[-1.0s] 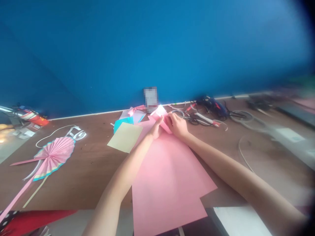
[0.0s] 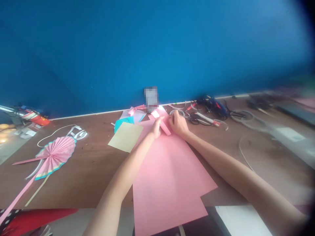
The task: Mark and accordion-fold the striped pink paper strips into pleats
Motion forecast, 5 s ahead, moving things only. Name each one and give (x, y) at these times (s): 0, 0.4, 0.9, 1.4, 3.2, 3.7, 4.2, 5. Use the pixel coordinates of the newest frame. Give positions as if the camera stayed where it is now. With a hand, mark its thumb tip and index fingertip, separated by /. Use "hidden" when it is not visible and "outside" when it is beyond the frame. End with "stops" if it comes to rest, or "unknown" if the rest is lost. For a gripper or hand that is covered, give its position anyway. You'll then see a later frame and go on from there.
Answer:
left hand: (163, 116)/(167, 115) (160, 113)/(168, 112) (157, 112)/(163, 111) (162, 113)/(167, 114) (161, 118)/(160, 117) stops
right hand: (172, 117)/(171, 117) (179, 114)/(176, 114) (169, 118)/(167, 122) (169, 118)/(167, 117) (174, 115)/(171, 111) stops

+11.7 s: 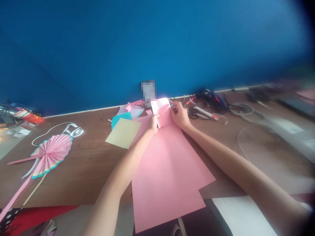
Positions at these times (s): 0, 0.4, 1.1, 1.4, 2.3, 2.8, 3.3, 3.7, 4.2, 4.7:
right hand: (172, 111)/(171, 104) (171, 111)/(170, 111) (171, 111)/(170, 112) (172, 111)/(171, 112) (171, 111)/(171, 111) stops

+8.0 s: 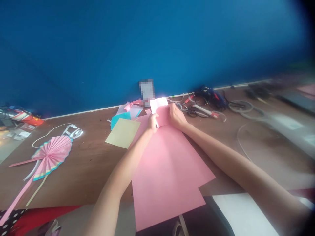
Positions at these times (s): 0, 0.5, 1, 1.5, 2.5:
right hand: (169, 112)/(167, 110) (169, 112)/(168, 110) (173, 109)/(172, 103) (174, 106)/(174, 105) (178, 104)/(182, 110)

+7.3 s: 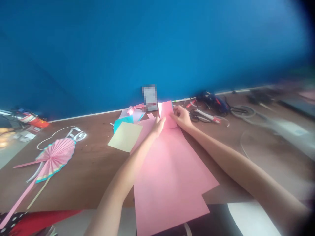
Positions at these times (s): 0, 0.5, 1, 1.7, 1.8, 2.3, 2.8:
right hand: (171, 114)/(173, 112) (169, 115)/(169, 111) (166, 120)/(163, 111) (173, 110)/(171, 104) (173, 109)/(171, 104) (172, 110)/(172, 108) (173, 109)/(173, 108)

